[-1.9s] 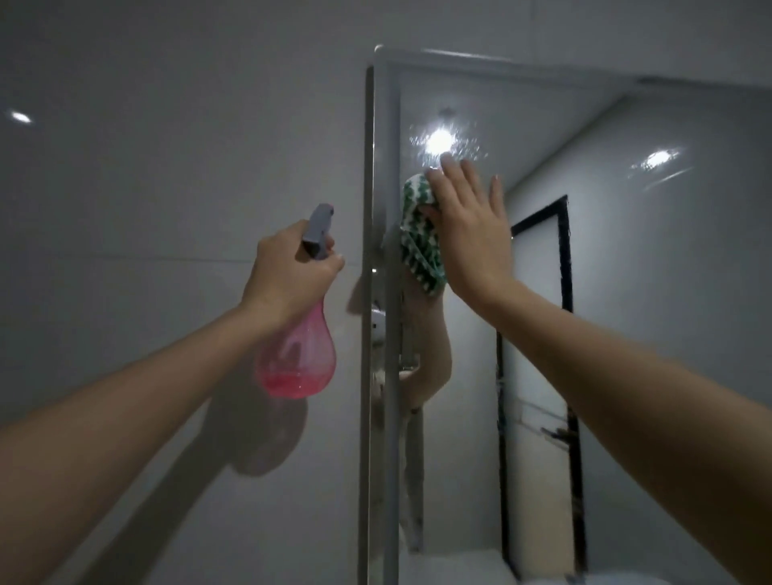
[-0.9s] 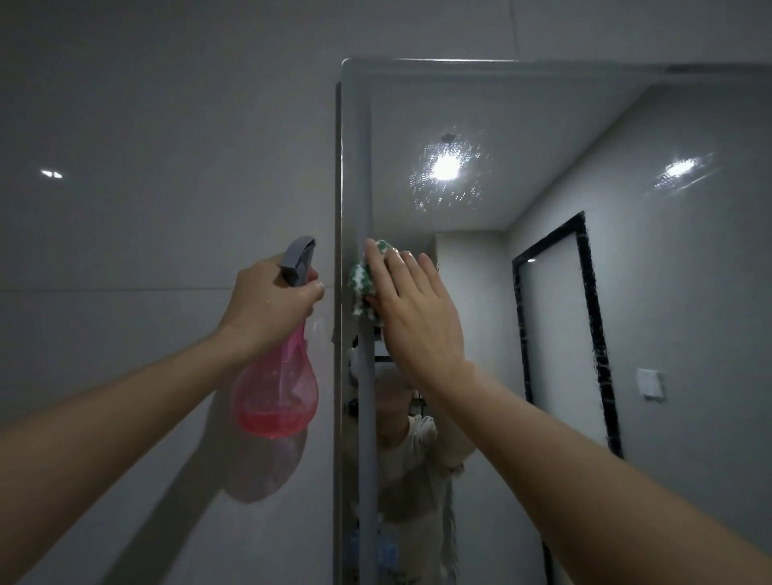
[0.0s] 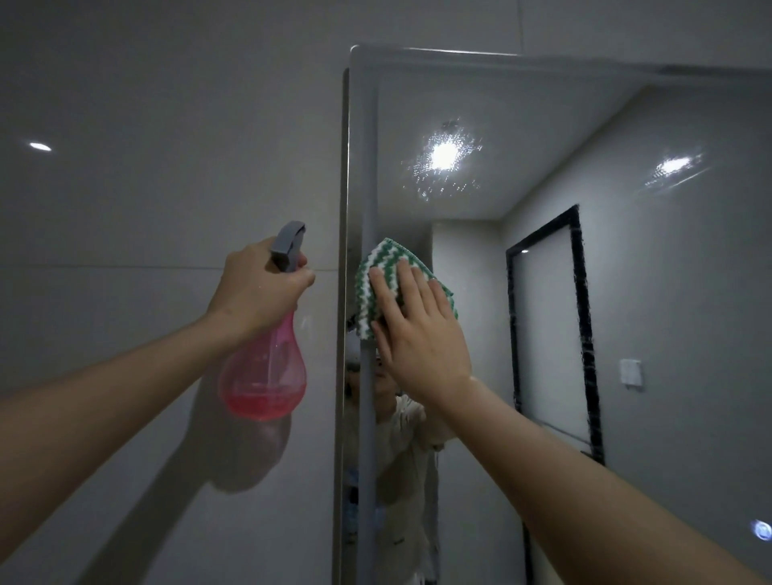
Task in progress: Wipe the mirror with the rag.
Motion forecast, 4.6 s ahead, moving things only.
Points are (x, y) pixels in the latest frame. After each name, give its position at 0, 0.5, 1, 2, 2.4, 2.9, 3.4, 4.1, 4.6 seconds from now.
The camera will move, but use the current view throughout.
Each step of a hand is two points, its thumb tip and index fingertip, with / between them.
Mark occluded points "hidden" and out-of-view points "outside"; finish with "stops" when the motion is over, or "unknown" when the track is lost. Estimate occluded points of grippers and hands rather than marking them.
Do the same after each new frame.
pink spray bottle: (269, 351) (263, 375) (296, 312) (286, 237) (302, 336) (319, 239) (295, 213) (377, 260) (350, 386)
green and white zigzag rag: (401, 285) (401, 287) (405, 223) (380, 105) (389, 226) (467, 116) (403, 96) (509, 168) (476, 359)
left hand: (302, 263)/(303, 266) (297, 285)/(298, 286) (332, 234)/(330, 237) (320, 173)/(310, 177) (348, 270)/(339, 271) (357, 169)/(339, 184) (326, 140)/(329, 131) (406, 192)/(414, 183) (389, 311)/(392, 313)
right hand: (377, 320)/(382, 269) (365, 312)/(379, 249) (372, 233)/(382, 189) (350, 110)/(352, 71) (358, 241)/(355, 194) (441, 117)/(455, 81) (372, 94)/(380, 53) (481, 174)/(494, 131) (442, 383)/(452, 331)

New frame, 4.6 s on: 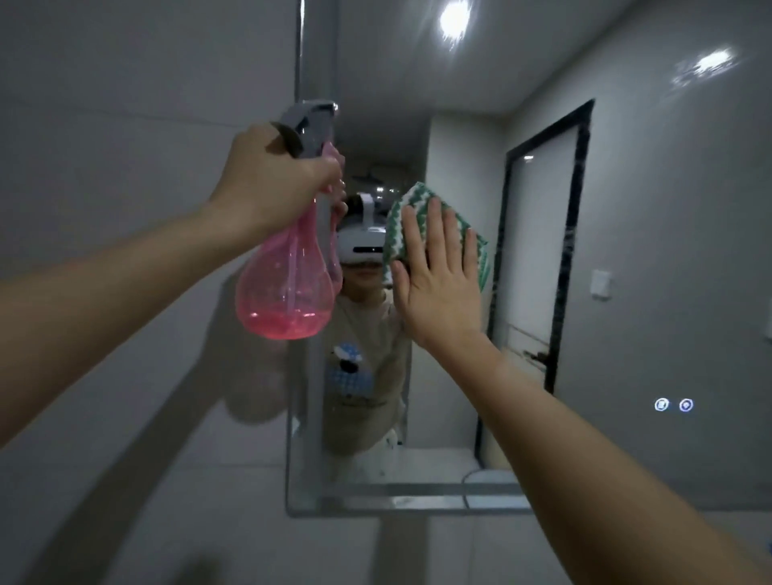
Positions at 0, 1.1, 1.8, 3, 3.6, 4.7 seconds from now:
pink spray bottle: (293, 247) (209, 437) (224, 571) outside outside outside
green and white zigzag rag: (434, 239) (333, 237) (341, 468) (319, 490) (487, 472) (449, 398)
left hand: (337, 171)/(339, 172) (244, 361)/(249, 352) (259, 474)/(264, 459) (233, 540)/(228, 522) (377, 549)/(369, 547) (394, 529)/(388, 516)
right hand: (398, 260)/(414, 209) (293, 262)/(306, 216) (308, 489)/(317, 445) (303, 508)/(285, 472) (465, 494)/(460, 458) (424, 420)/(417, 378)

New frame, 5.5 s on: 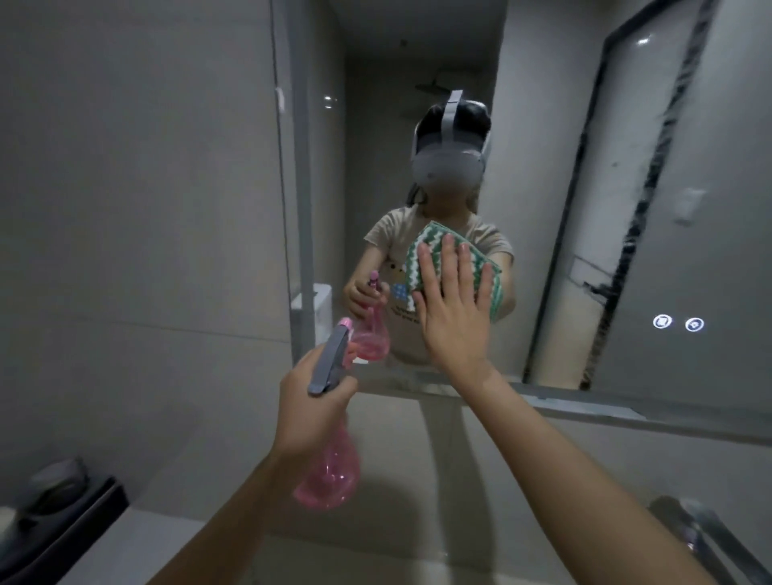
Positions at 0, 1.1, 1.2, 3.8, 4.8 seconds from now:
pink spray bottle: (333, 440) (389, 428) (365, 419) outside (417, 266)
green and white zigzag rag: (452, 268) (553, 214) (536, 205) outside (578, 145)
left hand: (353, 381)/(353, 375) (401, 358)/(416, 337) (374, 353)/(387, 339) outside (469, 182)/(459, 177)
right hand: (421, 287)/(430, 243) (518, 228)/(539, 181) (498, 213)/(530, 168) outside (532, 164)/(539, 106)

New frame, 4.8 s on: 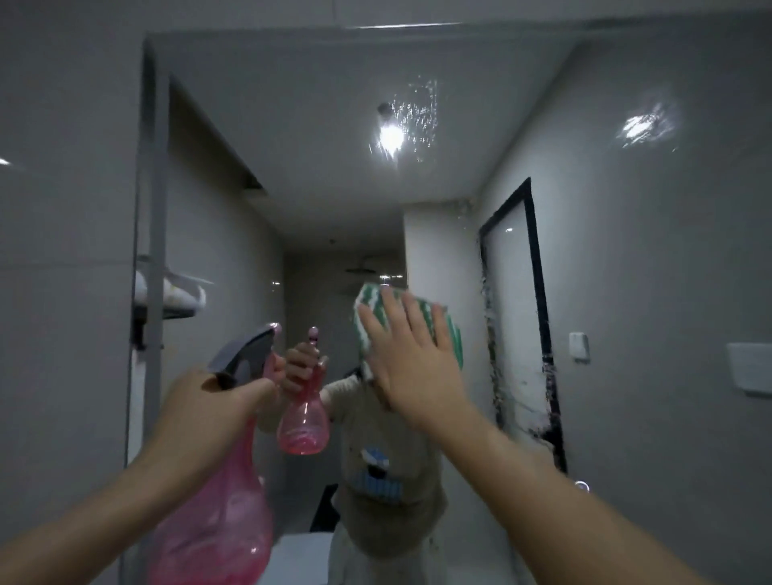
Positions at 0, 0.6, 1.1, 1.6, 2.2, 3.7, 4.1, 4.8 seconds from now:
pink spray bottle: (227, 489) outside outside outside outside outside outside (387, 467)
green and white zigzag rag: (407, 329) (427, 535) (523, 580) outside outside outside (460, 461) (468, 284)
left hand: (284, 384)/(281, 378) outside outside outside outside outside outside/(369, 574) (413, 358)/(395, 374)
right hand: (371, 349)/(368, 302) (398, 566)/(385, 507) outside/(475, 560) outside/(587, 546) outside/(340, 579) outside/(475, 576) (433, 491)/(414, 443) (445, 310)/(433, 270)

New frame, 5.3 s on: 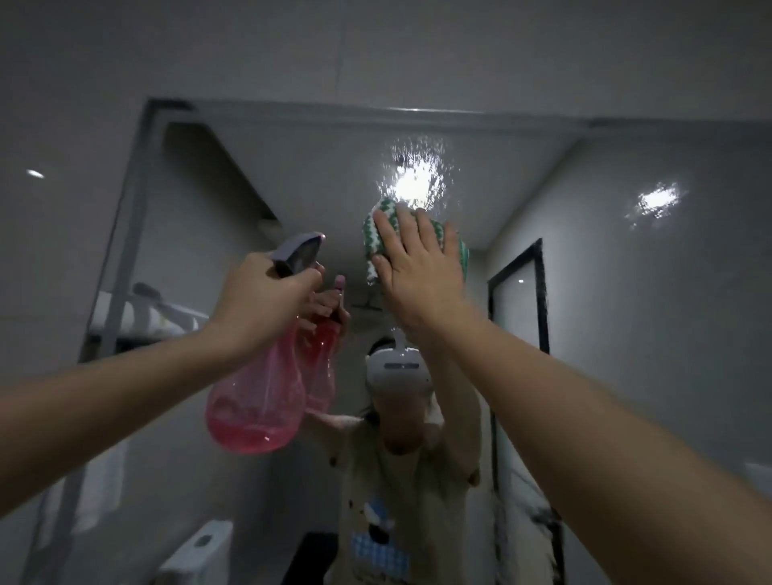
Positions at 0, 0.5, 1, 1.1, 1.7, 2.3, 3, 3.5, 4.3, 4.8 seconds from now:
pink spray bottle: (265, 372) (252, 283) (226, 295) (232, 309) (336, 324) (344, 352) (423, 458) (333, 561) outside outside
green and white zigzag rag: (413, 244) (403, 158) (334, 169) (329, 170) (569, 157) (461, 213) (603, 270) (439, 379) (616, 508) (536, 564)
left hand: (317, 273)/(322, 284) (305, 199)/(307, 209) (263, 213)/(275, 213) (268, 225)/(279, 215) (365, 246)/(375, 239) (368, 261)/(381, 242) (446, 352)/(461, 338) (361, 432)/(381, 405) outside outside
right hand: (378, 248)/(381, 204) (372, 155)/(382, 117) (301, 168)/(309, 127) (298, 171)/(301, 133) (554, 155)/(568, 123) (426, 217)/(431, 174) (568, 274)/(572, 228) (403, 401)/(400, 348) (576, 513)/(594, 455) outside/(489, 530)

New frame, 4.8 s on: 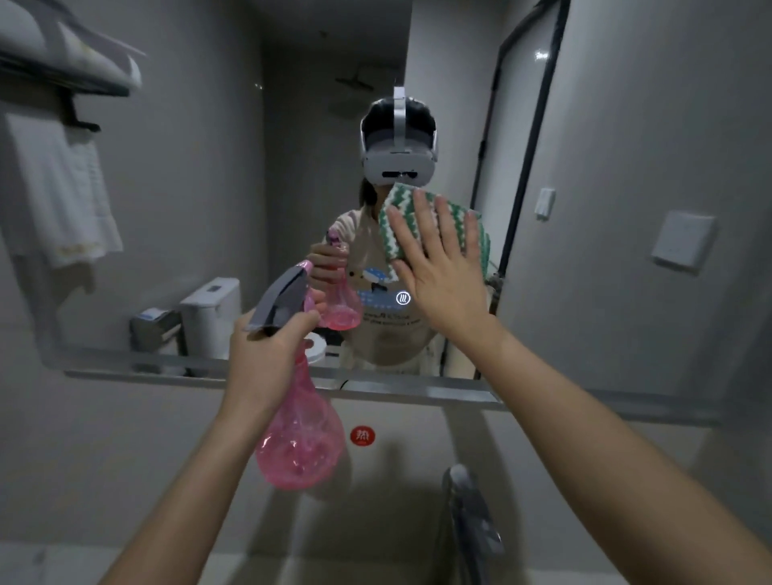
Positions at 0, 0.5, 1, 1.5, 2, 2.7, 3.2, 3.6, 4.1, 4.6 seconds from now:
pink spray bottle: (299, 404) (326, 432) (375, 479) (454, 485) (549, 523) (621, 500) (624, 500) (504, 521) (668, 509) (708, 505)
green and white zigzag rag: (433, 233) (479, 262) (487, 325) (566, 350) (603, 374) (695, 383) (654, 374) (564, 373) (663, 355) (725, 340)
left hand: (325, 309)/(328, 298) (350, 349)/(353, 355) (388, 400)/(389, 405) (467, 405)/(448, 416) (558, 424)/(537, 435) (623, 422)/(602, 428) (598, 424)/(614, 429) (480, 425)/(496, 402) (630, 421)/(653, 431) (670, 422)/(688, 430)
right hand: (396, 255)/(397, 205) (448, 283)/(449, 240) (453, 343)/(468, 304) (535, 368)/(546, 331) (569, 382)/(607, 352) (668, 393)/(689, 364) (634, 381)/(675, 364) (532, 380)/(556, 349) (630, 372)/(642, 334) (708, 349)/(742, 327)

